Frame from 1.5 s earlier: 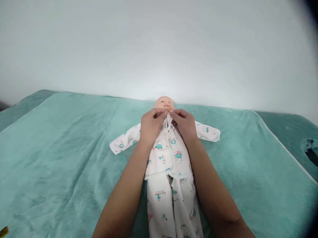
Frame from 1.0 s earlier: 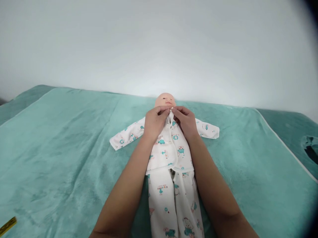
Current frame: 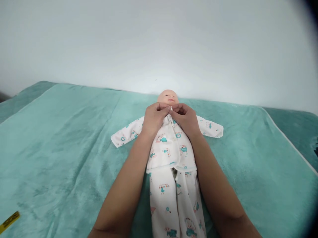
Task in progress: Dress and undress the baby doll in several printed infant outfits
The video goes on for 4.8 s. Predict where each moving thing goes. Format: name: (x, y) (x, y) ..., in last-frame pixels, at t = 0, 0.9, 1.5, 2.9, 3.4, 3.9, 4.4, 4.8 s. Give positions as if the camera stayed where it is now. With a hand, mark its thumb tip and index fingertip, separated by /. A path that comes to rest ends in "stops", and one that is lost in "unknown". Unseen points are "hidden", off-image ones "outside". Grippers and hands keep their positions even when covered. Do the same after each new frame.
left hand: (171, 108)/(170, 109) (170, 110)/(171, 105) (171, 110)/(172, 108) (168, 133)/(170, 132) (174, 124)/(174, 125) (174, 126)/(173, 129) (177, 125)/(176, 127) (178, 127)/(176, 128)
right hand: (171, 112)/(172, 109) (171, 112)/(171, 109) (173, 113)/(174, 109) (178, 130)/(174, 130) (176, 130)/(177, 128) (179, 129)/(179, 128) stops

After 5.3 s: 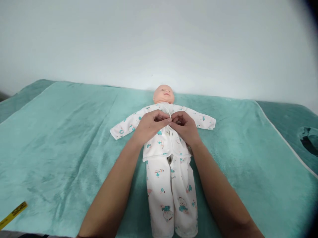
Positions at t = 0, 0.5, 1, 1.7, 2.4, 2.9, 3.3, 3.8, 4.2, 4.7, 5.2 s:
left hand: (171, 119)/(169, 119) (166, 121)/(170, 118) (167, 121)/(171, 121) (167, 119)/(170, 113) (162, 131)/(167, 129) (165, 139)/(165, 140) (159, 140)/(159, 142) (164, 138)/(165, 141) stops
right hand: (169, 123)/(172, 119) (170, 123)/(173, 119) (170, 123)/(173, 120) (172, 120)/(173, 117) (163, 132)/(173, 132) (169, 140)/(176, 145) (167, 139)/(177, 146) (166, 137)/(170, 143) (169, 140)/(170, 145) (164, 143)/(169, 141) (166, 141)/(169, 140)

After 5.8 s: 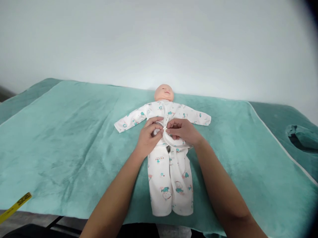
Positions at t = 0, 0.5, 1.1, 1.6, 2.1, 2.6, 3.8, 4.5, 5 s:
white printed baby shirt: (165, 122) (171, 135) (210, 181) (243, 145) (176, 136) (157, 137) (171, 137) (169, 120) (170, 125)
left hand: (162, 131)/(163, 132) (155, 131)/(160, 121) (148, 149)/(151, 138) (138, 152)/(143, 151) (140, 152)/(145, 154) (138, 154)/(141, 157) (120, 129)/(116, 127) (108, 111)/(108, 111) (120, 118)/(121, 110)
right hand: (166, 131)/(168, 131) (178, 126)/(178, 121) (189, 151)/(186, 149) (190, 155)/(190, 156) (189, 155)/(189, 157) (190, 158)/(190, 159) (204, 127)/(204, 125) (212, 111)/(211, 114) (209, 114)/(209, 107)

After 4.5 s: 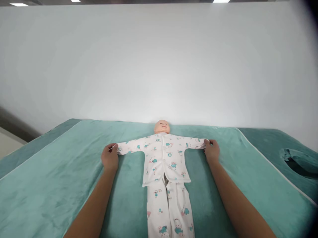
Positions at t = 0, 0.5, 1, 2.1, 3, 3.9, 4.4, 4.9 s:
white printed baby shirt: (163, 155) (164, 159) (169, 181) stops
white printed baby overalls: (168, 210) (168, 210) (168, 210) (171, 206) (170, 216) stops
bundle of cream baby clothes: hidden hidden outside outside hidden hidden (174, 197) (218, 169)
left hand: (117, 145)/(116, 145) (126, 151)/(127, 143) (140, 176)/(141, 163) outside/(172, 230) outside unknown
right hand: (206, 140)/(206, 142) (203, 144)/(202, 137) (191, 181)/(188, 170) outside (195, 234)/outside (204, 197)/(207, 205) outside/(191, 178) (215, 176)/(214, 163)

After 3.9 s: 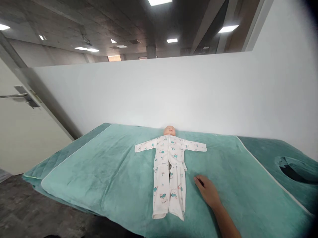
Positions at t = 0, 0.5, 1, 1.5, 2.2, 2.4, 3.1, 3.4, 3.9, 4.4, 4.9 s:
white printed baby shirt: (169, 149) (169, 149) (169, 149) (169, 147) (166, 144) (166, 144) (166, 142) (167, 140) stops
bundle of cream baby clothes: hidden (171, 164) (208, 161) (208, 159) stops
right hand: (194, 176)/(198, 184) (165, 181)/(183, 156) (206, 165)/(206, 156) unknown

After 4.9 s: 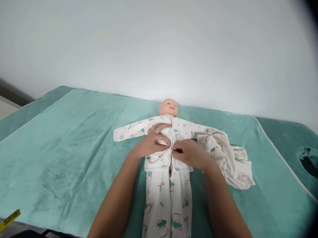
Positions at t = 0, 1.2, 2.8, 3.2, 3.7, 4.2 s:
white printed baby shirt: (170, 138) (170, 140) (188, 129) (185, 137) (184, 133) (143, 141)
left hand: (167, 146)/(170, 148) (168, 135)/(168, 129) (146, 127)/(147, 123) (144, 126)/(145, 121) (142, 126)/(143, 124) (138, 126)/(141, 126)
right hand: (177, 151)/(185, 157) (194, 131)/(194, 131) (147, 152)/(147, 138) (192, 123)/(193, 120) (147, 128)/(147, 128) (144, 130)/(144, 128)

